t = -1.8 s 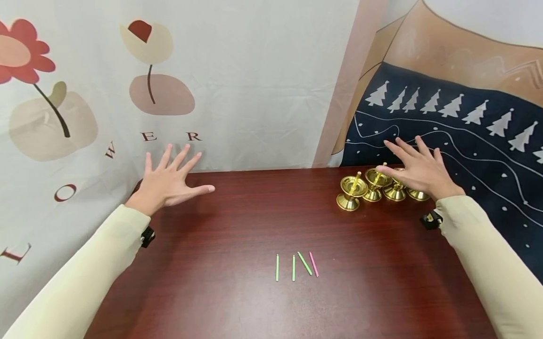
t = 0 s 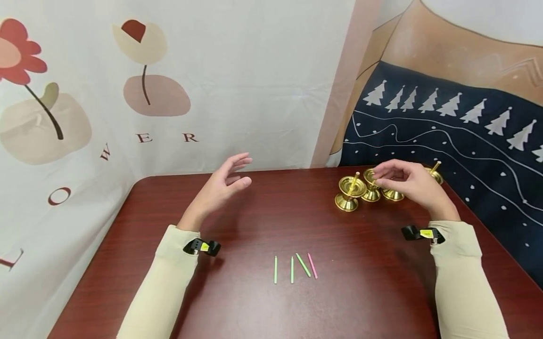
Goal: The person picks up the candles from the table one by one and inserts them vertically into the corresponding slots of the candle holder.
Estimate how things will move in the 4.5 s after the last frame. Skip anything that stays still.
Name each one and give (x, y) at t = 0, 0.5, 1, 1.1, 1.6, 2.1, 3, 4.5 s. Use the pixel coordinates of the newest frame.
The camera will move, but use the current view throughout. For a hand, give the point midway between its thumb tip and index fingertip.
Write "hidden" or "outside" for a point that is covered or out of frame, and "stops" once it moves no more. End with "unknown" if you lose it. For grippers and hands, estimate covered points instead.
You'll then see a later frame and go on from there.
gold candle holder: (350, 192) (350, 192) (347, 193) (344, 193) (328, 195) (311, 200) (289, 205) (277, 208)
left hand: (242, 166) (247, 174) (254, 181) (255, 183) (264, 190) (275, 196) (279, 201) (271, 202)
right hand: (369, 177) (361, 191) (352, 190) (350, 190) (333, 193) (314, 196) (296, 202) (267, 269)

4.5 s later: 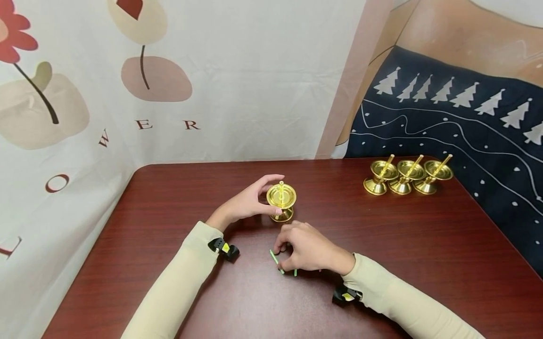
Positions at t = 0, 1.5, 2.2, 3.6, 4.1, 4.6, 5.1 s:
thin green candle: (277, 262) (281, 253) (291, 212) (285, 174) (283, 174) (281, 176) (274, 173)
right hand: (270, 263) (279, 252) (288, 217) (276, 176) (274, 176) (273, 182) (290, 178)

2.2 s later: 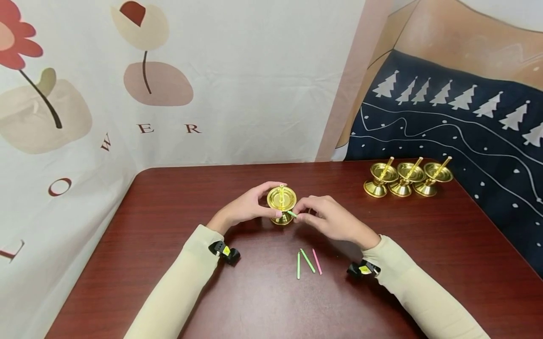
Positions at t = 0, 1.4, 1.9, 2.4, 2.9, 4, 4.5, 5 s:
gold candle holder: (282, 202) (281, 203) (281, 203) (281, 203) (275, 201) (263, 199) stops
gold candle holder: (380, 179) (380, 179) (380, 179) (380, 179) (380, 179) (380, 179) (377, 179) (357, 183)
thin green candle: (291, 214) (285, 177) (283, 177) (281, 179) (274, 176) (260, 172) stops
left hand: (276, 200) (275, 201) (274, 200) (275, 201) (269, 199) (257, 192) (237, 145) (272, 164)
right hand: (288, 219) (276, 179) (274, 179) (273, 184) (290, 181) (388, 168) (380, 173) (358, 176)

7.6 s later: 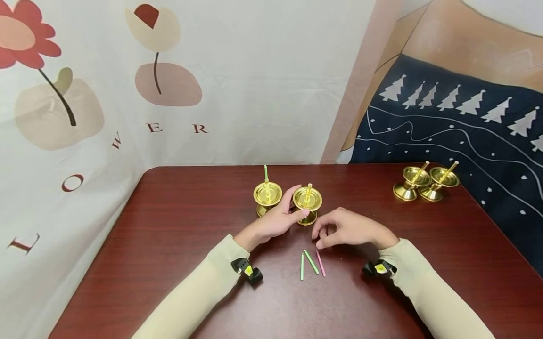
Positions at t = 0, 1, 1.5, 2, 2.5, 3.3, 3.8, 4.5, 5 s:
thin green candle: (302, 266) (301, 267) (304, 270) (307, 257) (311, 225) (319, 181) (314, 176) stops
right hand: (308, 245) (301, 272) (303, 271) (303, 257) (308, 227) (309, 189) (302, 181) (301, 183) (302, 186)

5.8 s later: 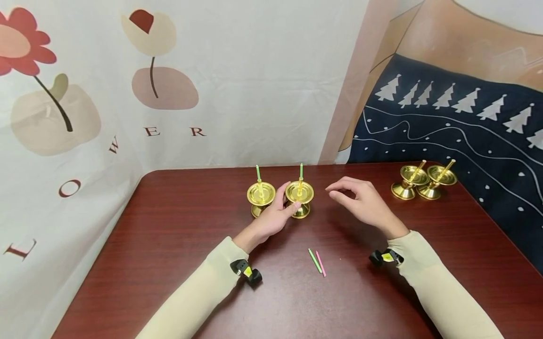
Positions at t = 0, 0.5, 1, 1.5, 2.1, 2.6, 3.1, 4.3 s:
gold candle holder: (409, 182) (409, 182) (409, 182) (410, 182) (394, 186) (373, 189) (352, 196) (313, 214)
left hand: (287, 192) (282, 190) (286, 201) (286, 208) (292, 216) (300, 216) (302, 214) (307, 213)
right hand: (321, 192) (386, 170) (415, 173) (411, 175) (391, 178) (372, 182) (351, 190) (315, 213)

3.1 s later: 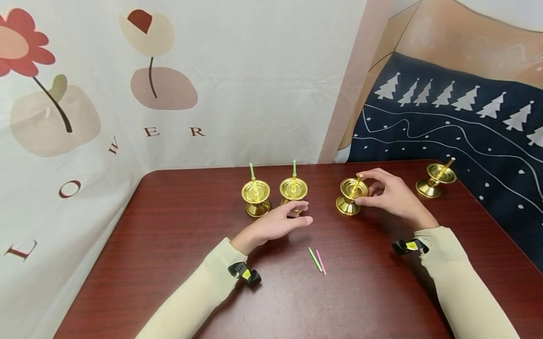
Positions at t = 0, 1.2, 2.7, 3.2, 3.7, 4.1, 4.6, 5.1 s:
gold candle holder: (351, 195) (313, 214) stops
thin green candle: (315, 259) (315, 259) (311, 257) (315, 258) (323, 263) (330, 232) (331, 194) (328, 185)
right hand: (350, 189) (315, 212) (312, 261) (315, 261) (320, 260) (325, 232) (322, 206) (316, 192)

